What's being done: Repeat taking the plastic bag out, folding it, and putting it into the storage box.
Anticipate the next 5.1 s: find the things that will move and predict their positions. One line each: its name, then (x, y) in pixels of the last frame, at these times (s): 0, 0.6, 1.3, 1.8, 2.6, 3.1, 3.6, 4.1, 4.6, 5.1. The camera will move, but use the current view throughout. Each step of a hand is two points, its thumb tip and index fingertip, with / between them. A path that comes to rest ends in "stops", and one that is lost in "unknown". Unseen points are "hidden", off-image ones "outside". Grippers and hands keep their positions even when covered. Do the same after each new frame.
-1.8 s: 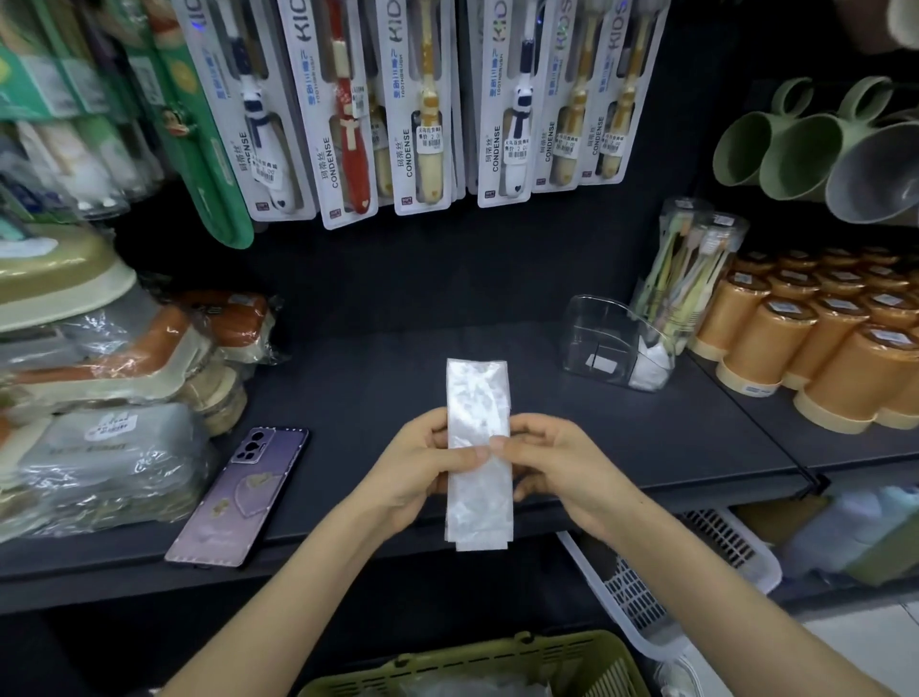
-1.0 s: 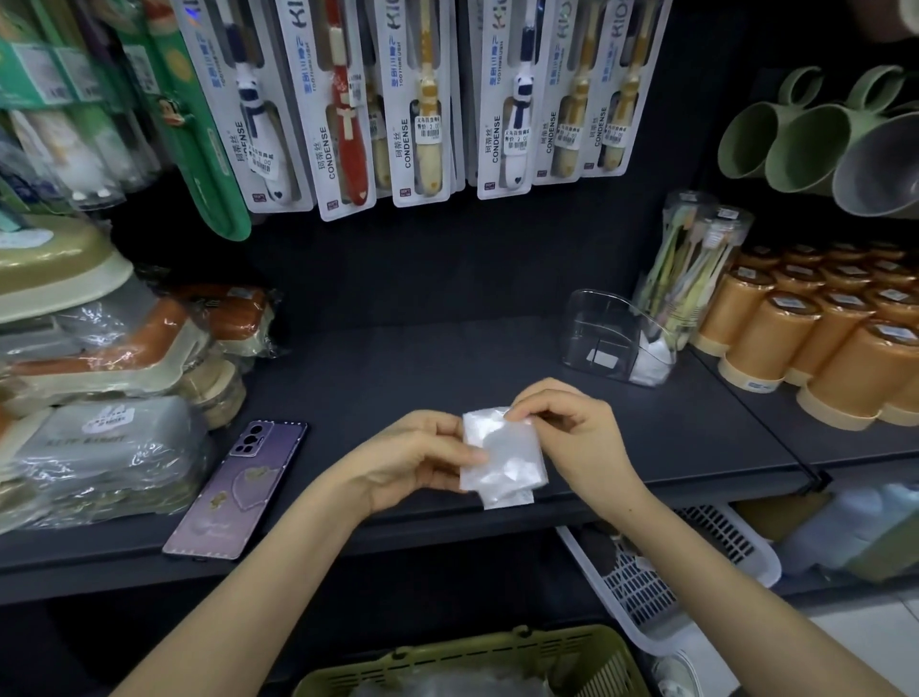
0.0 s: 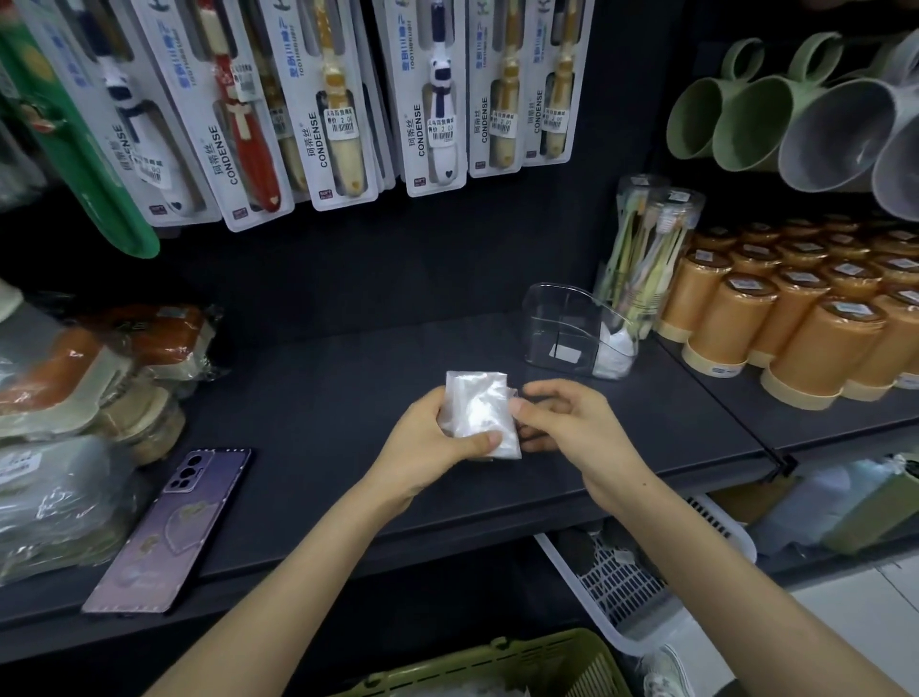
translucent plastic bag: (481, 414) (502, 436) (533, 401) (568, 357) (623, 311) (620, 347) (615, 367) (614, 370) stops
clear plastic storage box: (577, 332) (577, 332) (577, 332) (577, 332) (578, 334) (574, 353) (569, 361) stops
left hand: (499, 435)/(486, 397) (507, 465)/(507, 449) (514, 412)/(512, 427) (551, 370)/(555, 382) (554, 325)/(555, 305) (540, 372)/(519, 321) (534, 392)/(518, 340) stops
right hand: (509, 399)/(518, 388) (515, 403)/(518, 408) (542, 369)/(530, 366) (568, 382)/(573, 387) (628, 320)/(627, 328) (626, 348)/(632, 347) (641, 397)/(653, 394) (623, 367)/(612, 364) (601, 399)/(622, 377) (598, 382)/(613, 369)

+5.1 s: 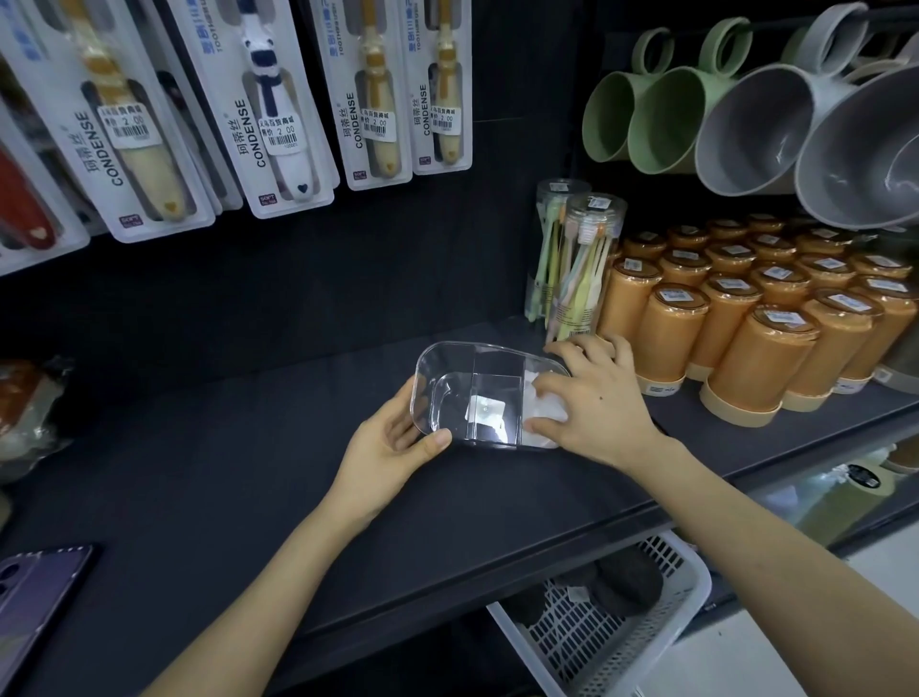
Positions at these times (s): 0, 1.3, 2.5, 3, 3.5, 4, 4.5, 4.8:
clear plastic storage box: (490, 397) (494, 395) (479, 413) stops
left hand: (445, 438)/(431, 376) (445, 422)/(433, 372) (218, 681)/(233, 603) (225, 660)/(232, 588) outside outside/(169, 669) outside outside
right hand: (526, 417)/(544, 398) (526, 426)/(539, 395) outside outside outside (316, 638)/(375, 670) (356, 498)/(400, 561) (409, 514)/(411, 491)

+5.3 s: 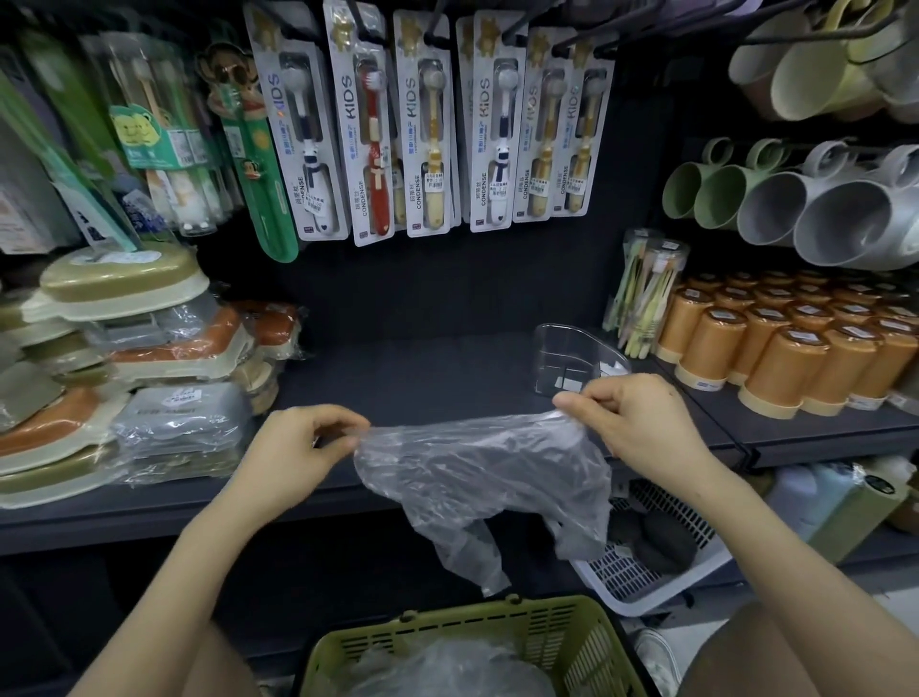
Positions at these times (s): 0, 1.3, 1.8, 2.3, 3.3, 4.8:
translucent plastic bag: (485, 481) (388, 460) (404, 453) (415, 443) (425, 416) (429, 420)
left hand: (360, 441)/(379, 423) (298, 360)/(298, 367) (303, 360)/(308, 360) (324, 374)/(332, 376) (336, 441)/(332, 424) (399, 454)/(375, 427)
right hand: (553, 391)/(599, 434) (515, 482)/(526, 463) (554, 421)/(564, 431) (493, 424)/(499, 405) (495, 438)/(510, 445) (496, 434)/(493, 413)

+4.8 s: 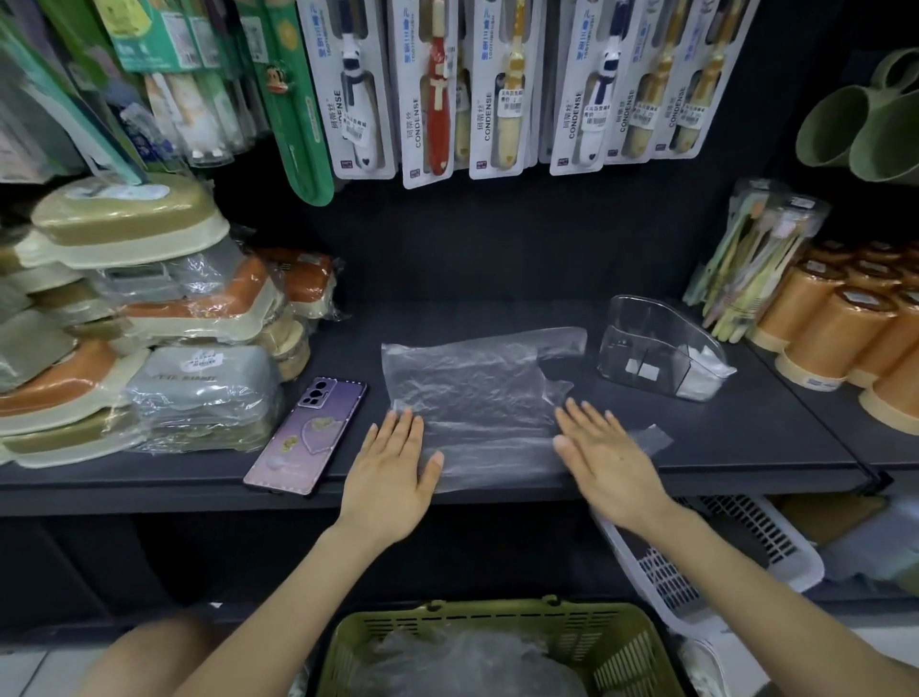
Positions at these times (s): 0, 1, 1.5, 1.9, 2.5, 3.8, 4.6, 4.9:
translucent plastic bag: (481, 407) (485, 419) (487, 416) (483, 392) (482, 420) (492, 418) (515, 414) (515, 422)
left hand: (446, 452)/(416, 406) (440, 362)/(415, 356) (439, 375)/(422, 345) (449, 405)/(437, 375) (430, 423)/(430, 410) (442, 405)/(432, 400) (471, 424)/(449, 375) (467, 424)/(453, 377)
right hand: (566, 437)/(553, 400) (537, 333)/(531, 330) (520, 360)/(529, 338) (445, 429)/(451, 410) (505, 499)/(508, 476) (504, 391)/(518, 401) (469, 417)/(474, 405) (579, 407)/(580, 376)

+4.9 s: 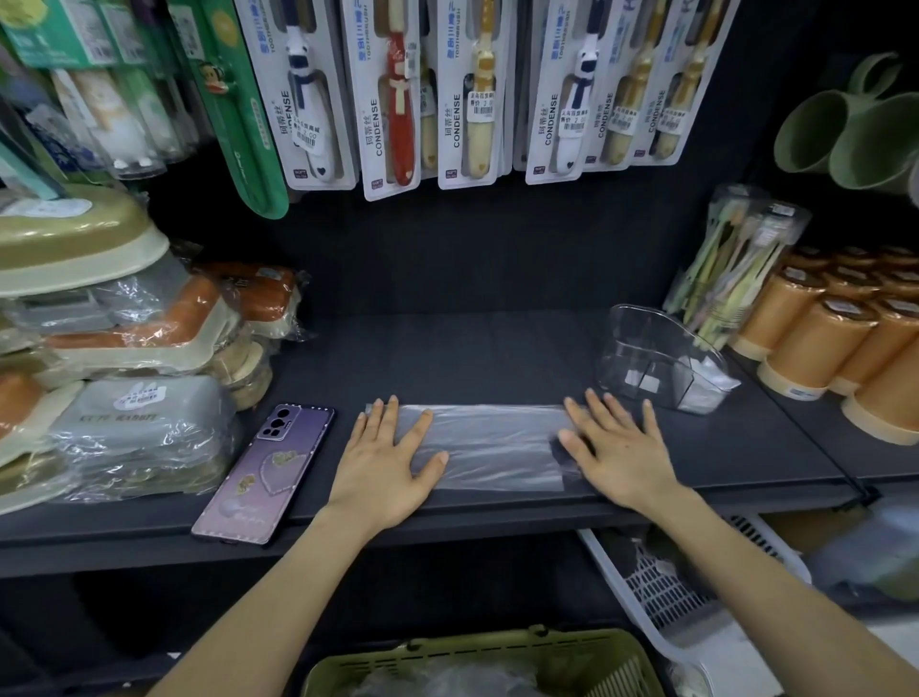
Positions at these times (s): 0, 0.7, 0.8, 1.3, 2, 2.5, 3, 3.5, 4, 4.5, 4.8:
translucent plastic bag: (495, 447) (491, 447) (493, 447) (487, 444) (495, 456) (490, 467) (481, 455) (489, 456) (503, 455) stops
left hand: (444, 453)/(428, 398) (442, 451)/(429, 402) (442, 450)/(425, 398) (433, 497)/(433, 473) (433, 481)/(425, 475) (408, 446)/(400, 476) (382, 429)/(374, 412) (444, 461)/(432, 413) (460, 472)/(441, 414) (469, 474)/(446, 415) (468, 476)/(446, 417)
right hand: (563, 431)/(562, 392) (559, 449)/(552, 407) (524, 471)/(527, 444) (516, 482)/(524, 481) (531, 474)/(545, 493) (515, 473)/(526, 467) (508, 434)/(518, 443) (508, 434)/(514, 442) (476, 464)/(469, 449) (520, 443)/(514, 413) (552, 454)/(543, 419)

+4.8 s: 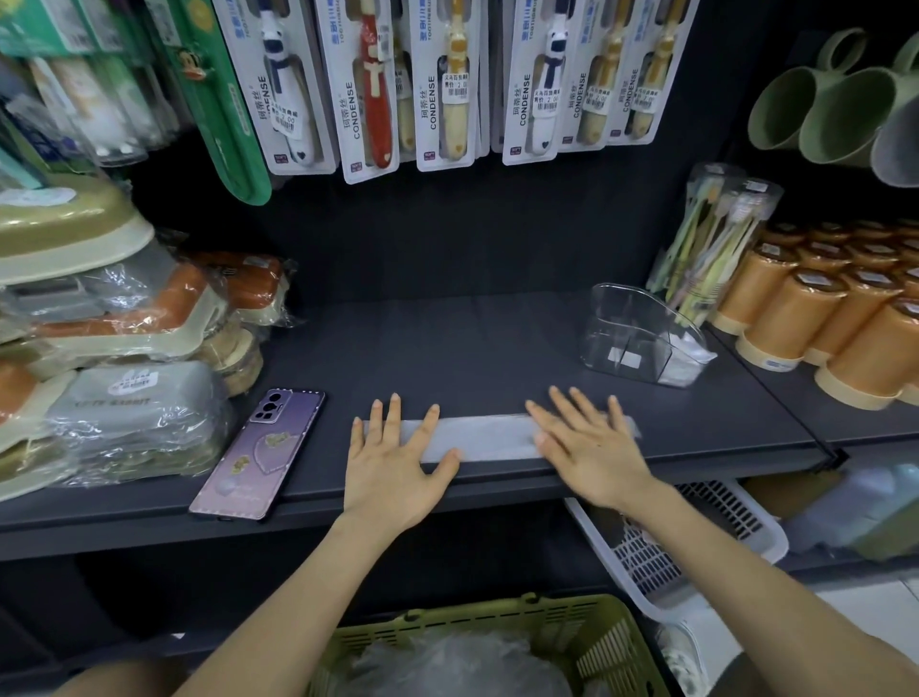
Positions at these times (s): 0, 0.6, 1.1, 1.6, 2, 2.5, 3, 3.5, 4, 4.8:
translucent plastic bag: (492, 437) (507, 448) (491, 445) (452, 393) (463, 393) (477, 435) (495, 451) (499, 435) stops
left hand: (455, 450)/(434, 396) (463, 445)/(449, 406) (521, 466)/(522, 439) (462, 409)/(471, 408) (471, 413)/(458, 387) (451, 401)/(435, 374) (464, 407)/(468, 395) (495, 423)/(483, 391) (506, 432)/(509, 394) (476, 439)/(480, 395)
right hand: (537, 428)/(529, 396) (571, 438)/(577, 448) (552, 435)/(545, 431) (484, 411)/(481, 429) (487, 417)/(487, 424) (514, 447)/(514, 453) (536, 449)/(531, 452) (530, 421)/(524, 408) (543, 442)/(523, 400) (559, 441)/(558, 452)

